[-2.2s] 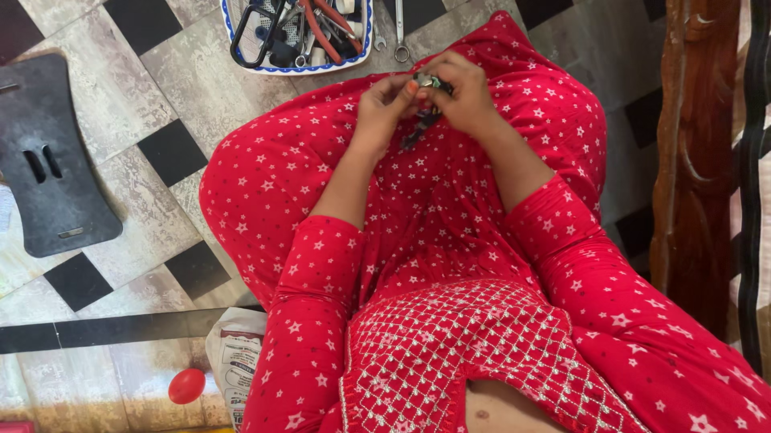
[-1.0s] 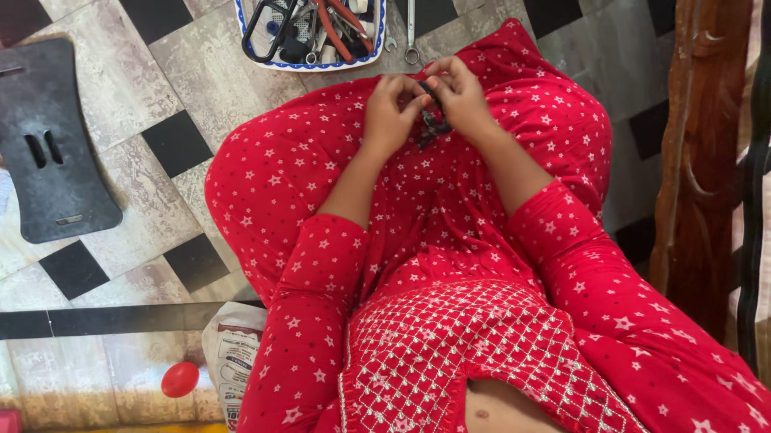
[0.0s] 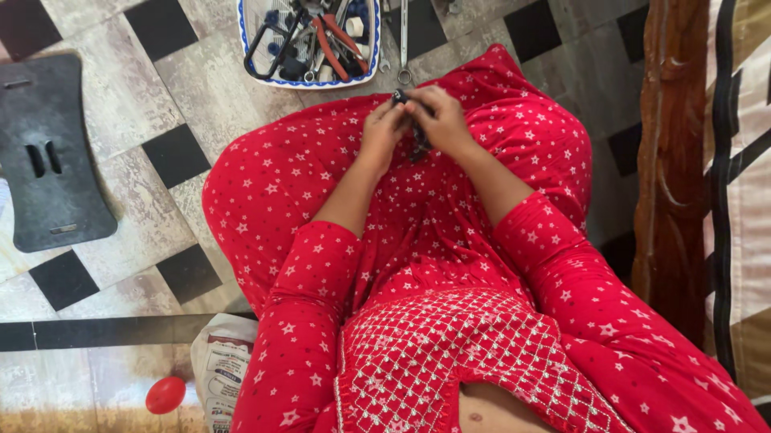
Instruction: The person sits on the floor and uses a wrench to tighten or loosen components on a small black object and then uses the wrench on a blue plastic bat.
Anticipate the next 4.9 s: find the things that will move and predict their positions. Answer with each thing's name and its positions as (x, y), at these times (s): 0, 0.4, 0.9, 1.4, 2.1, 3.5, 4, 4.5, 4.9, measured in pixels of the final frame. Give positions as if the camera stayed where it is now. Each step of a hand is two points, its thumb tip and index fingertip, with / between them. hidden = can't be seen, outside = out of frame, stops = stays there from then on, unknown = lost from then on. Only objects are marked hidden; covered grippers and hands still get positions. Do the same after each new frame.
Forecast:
left hand: (399, 105)/(406, 99) (399, 106)/(405, 96) (400, 104)/(398, 96) (407, 110)/(402, 95) (401, 103)/(401, 92) (404, 101)/(409, 94) (409, 106)/(404, 90) (401, 102)/(403, 93) (394, 102)/(392, 92)
right hand: (409, 106)/(407, 92) (418, 108)/(418, 99) (413, 108)/(412, 97) (415, 101)/(415, 93) (407, 120)/(406, 101) (410, 117)/(417, 108) (424, 92)/(430, 81) (409, 108)/(407, 98) (405, 121)/(412, 109)

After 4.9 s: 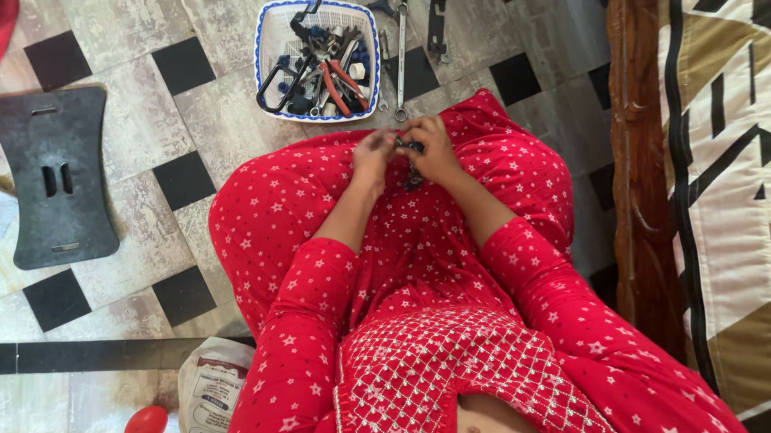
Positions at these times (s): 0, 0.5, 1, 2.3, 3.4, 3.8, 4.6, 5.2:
black patterned cloth: (412, 164) (418, 166) (410, 162) (418, 178) (398, 97) (390, 70) (459, 123) (436, 217)
small metal socket tool: (396, 141) (393, 142) hidden hidden hidden hidden (404, 123) (398, 146)
left hand: (390, 136)/(388, 128) (403, 144)/(400, 134) (390, 142)/(378, 130) (410, 146)/(403, 137) (417, 144)/(404, 130) (420, 144)/(410, 127) (410, 125)/(401, 121) (386, 131)/(395, 150)
right hand: (401, 152)/(407, 141) (410, 138)/(404, 129) (398, 154)/(402, 146) (409, 148)/(409, 142) (389, 109)/(395, 97) (387, 73)/(393, 65) (433, 94)/(443, 88) (432, 216)/(425, 199)

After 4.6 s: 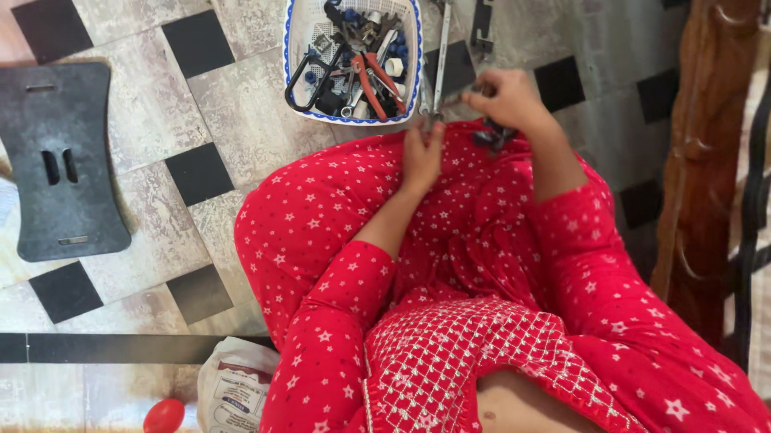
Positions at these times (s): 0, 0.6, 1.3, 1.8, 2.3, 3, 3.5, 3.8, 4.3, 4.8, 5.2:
black patterned cloth: (492, 130) (459, 228) (493, 193) (476, 199) (470, 199) (467, 191) (473, 200) (471, 196) (469, 198) (468, 202) (467, 195)
small metal socket tool: (431, 120) (424, 147) (434, 162) (445, 170) (445, 174) (441, 166) (447, 175) stops
left hand: (439, 124)/(428, 116) (414, 131)/(421, 150) (429, 144)/(435, 159) (431, 147)/(431, 167) (439, 152)/(428, 168) (434, 144)/(422, 165) (454, 160)/(434, 168) (444, 150)/(426, 163) stops
right hand: (469, 96)/(480, 89) (454, 227)/(448, 208) (515, 160)/(511, 143) (475, 182)/(470, 175) (461, 186)/(472, 169) (455, 189)/(471, 169) (463, 182)/(466, 171) (476, 168)/(468, 169) (464, 182)/(471, 175) (461, 179)/(466, 170) (460, 182)/(463, 175)

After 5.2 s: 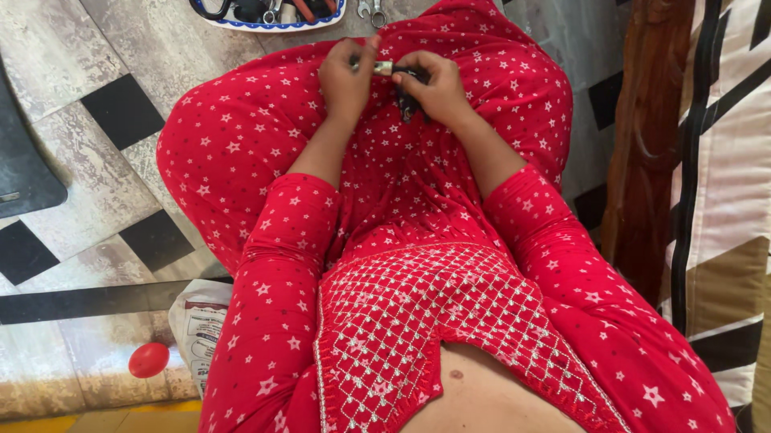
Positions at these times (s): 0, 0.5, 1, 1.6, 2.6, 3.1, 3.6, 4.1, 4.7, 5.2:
black patterned cloth: (407, 94) (406, 83) (407, 95) (400, 80) (400, 112) (406, 105) (419, 111) (412, 122) (416, 81) (420, 73)
small metal socket tool: (378, 67) (379, 65) (383, 76) (374, 58) (370, 73) (377, 62) (385, 79) (385, 74) (386, 61) (395, 62)
left hand: (375, 38)/(361, 58) (374, 38)/(362, 63) (384, 49)/(368, 71) (368, 49)/(372, 53) (376, 75)/(371, 67) (373, 59)/(366, 58) (397, 70)/(391, 71) (391, 70)/(381, 70) (397, 58)/(381, 45) (406, 59)/(392, 49)
right hand: (397, 78)/(401, 70) (390, 82)/(400, 54) (401, 86)/(403, 75) (387, 66)/(399, 39) (380, 75)/(385, 61) (390, 71)/(396, 37) (404, 66)/(399, 73) (395, 68)/(395, 61) outside outside

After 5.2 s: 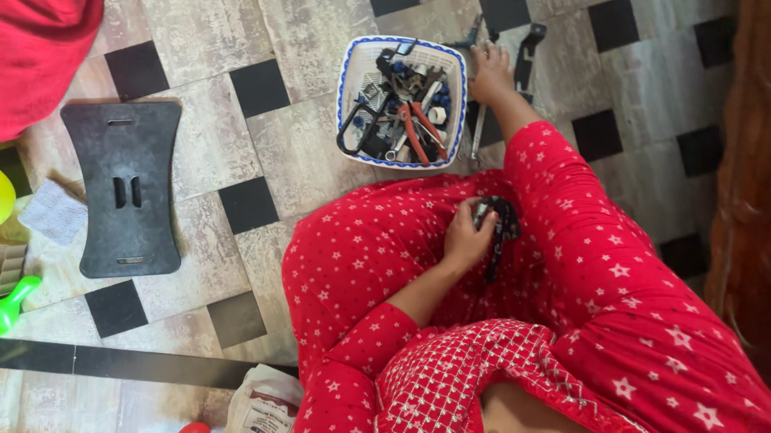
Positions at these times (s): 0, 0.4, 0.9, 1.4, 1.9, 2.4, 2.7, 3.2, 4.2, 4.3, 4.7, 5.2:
black patterned cloth: (501, 226) (503, 225) (493, 240) (502, 237) (499, 219) (499, 222) (499, 224) (500, 240) (458, 244) (464, 250) (453, 245) (474, 248)
small metal socket tool: (479, 213) (482, 213) (480, 218) (481, 221) (482, 211) (483, 214) (484, 216) (480, 224) (450, 231) (447, 231) (435, 234) (439, 227)
long silver wrench: (479, 123) (479, 123) (488, 136) (480, 163) stops
black Y-shaped socket wrench: (471, 42) (481, 32) (474, 116) (482, 128) (482, 128) (482, 128) (482, 128) hidden hidden hidden hidden hidden
black metal bracket: (526, 60) (526, 60) (526, 60) (526, 60) (506, 52) (535, 101) (539, 117) (539, 117) hidden hidden hidden hidden
left hand: (491, 214)/(478, 200) (494, 215)/(480, 202) (492, 220)/(477, 207) (494, 222)/(479, 211) (494, 212)/(479, 201) (494, 214)/(480, 206) (495, 220)/(481, 209) (491, 227)/(479, 220) (460, 229)/(458, 229) (454, 234)/(450, 236) (452, 238)/(440, 215) (449, 234)/(441, 214)
right hand: (470, 82)/(475, 46) (454, 82)/(464, 41) (463, 125)/(489, 99) (488, 118)/(502, 117) (493, 66)/(506, 28) (494, 85)/(490, 75) (494, 109)/(489, 100) (498, 152)/(493, 142) (465, 203)/(465, 193) (465, 198)/(466, 190) (457, 214)/(456, 192) (469, 214)/(472, 207)

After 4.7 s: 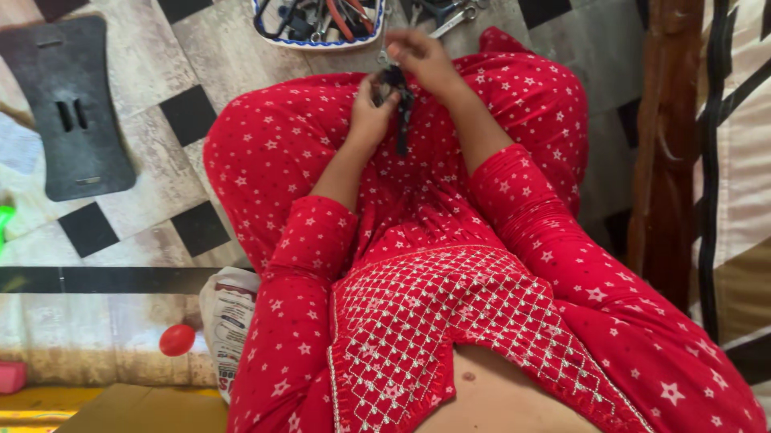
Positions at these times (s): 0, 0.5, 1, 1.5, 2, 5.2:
black patterned cloth: (400, 101) (417, 95) (433, 112) (432, 118) (431, 118) (427, 142)
small metal socket tool: (379, 91) (383, 85) (394, 99) (400, 105) stops
left hand: (397, 92)/(381, 70) (394, 91)/(382, 69) (404, 105)/(401, 84) (407, 111)/(407, 95) stops
right hand: (391, 54)/(388, 32) (405, 55)/(407, 48) (433, 97)/(428, 83) (422, 104)/(422, 93) (423, 109)/(422, 91) (424, 102)/(423, 104)

